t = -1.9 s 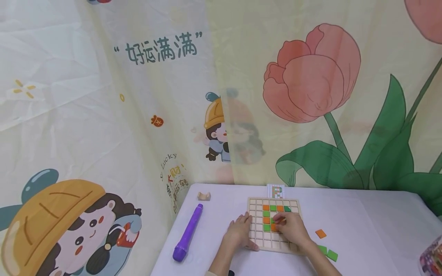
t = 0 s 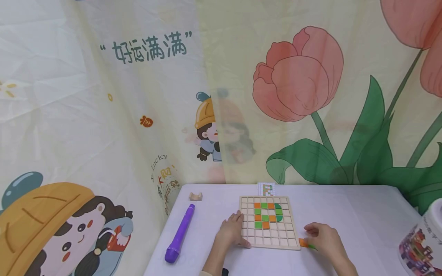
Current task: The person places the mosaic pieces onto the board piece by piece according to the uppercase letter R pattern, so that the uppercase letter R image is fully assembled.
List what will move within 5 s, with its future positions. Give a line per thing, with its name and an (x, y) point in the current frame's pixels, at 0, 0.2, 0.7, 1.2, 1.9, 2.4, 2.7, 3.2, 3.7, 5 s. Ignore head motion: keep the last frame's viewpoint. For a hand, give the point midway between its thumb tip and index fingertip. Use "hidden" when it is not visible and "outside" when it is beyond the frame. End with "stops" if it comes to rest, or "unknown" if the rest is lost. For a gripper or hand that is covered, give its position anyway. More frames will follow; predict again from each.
green square mosaic tile: (311, 245) (310, 243) (311, 242) (297, 230) (278, 228) (274, 230) stops
orange square mosaic tile: (310, 228) (310, 228) (310, 228) (310, 228) (310, 228) (310, 228) (310, 228) hidden hidden (298, 226)
right hand: (304, 236) (309, 242) (312, 240) (299, 228) (278, 225) (273, 227) (272, 230) (282, 222) (304, 225) (299, 223)

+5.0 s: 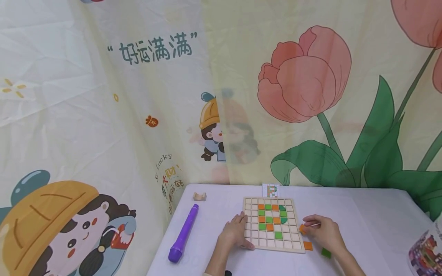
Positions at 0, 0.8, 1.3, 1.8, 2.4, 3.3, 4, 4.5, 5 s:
orange square mosaic tile: (303, 229) (290, 239) (288, 245) stops
orange square mosaic tile: (308, 246) (308, 246) (308, 246) (308, 246) (308, 246) (308, 246) (308, 246) (309, 239) (301, 232)
green square mosaic tile: (326, 253) (326, 253) (326, 253) (326, 253) (326, 253) (324, 248) (314, 243) (316, 250) (316, 250)
right hand: (303, 226) (287, 234) (286, 240) (288, 236) (311, 239) (320, 249) (304, 245) (304, 241) (300, 231)

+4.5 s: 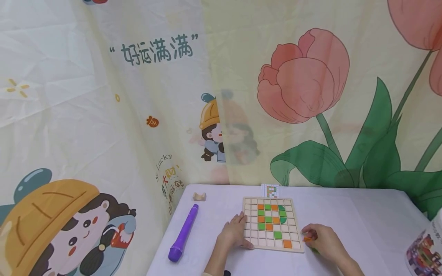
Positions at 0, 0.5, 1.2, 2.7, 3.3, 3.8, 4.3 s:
orange square mosaic tile: (308, 238) (300, 231) (280, 230) (261, 234) stops
right hand: (303, 240) (299, 230) (281, 226) (261, 230) (268, 227) (282, 227) (307, 239)

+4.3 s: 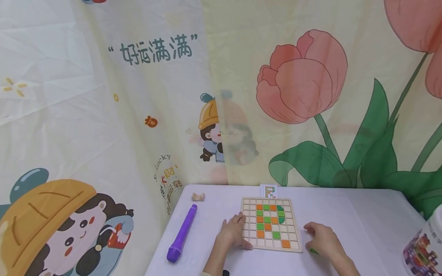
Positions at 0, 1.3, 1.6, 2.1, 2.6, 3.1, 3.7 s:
green square mosaic tile: (313, 251) (312, 244) (302, 237) (280, 234) (265, 237) (260, 240) (261, 242)
right hand: (305, 239) (310, 239) (301, 232) (280, 229) (264, 232) (259, 236) (259, 240)

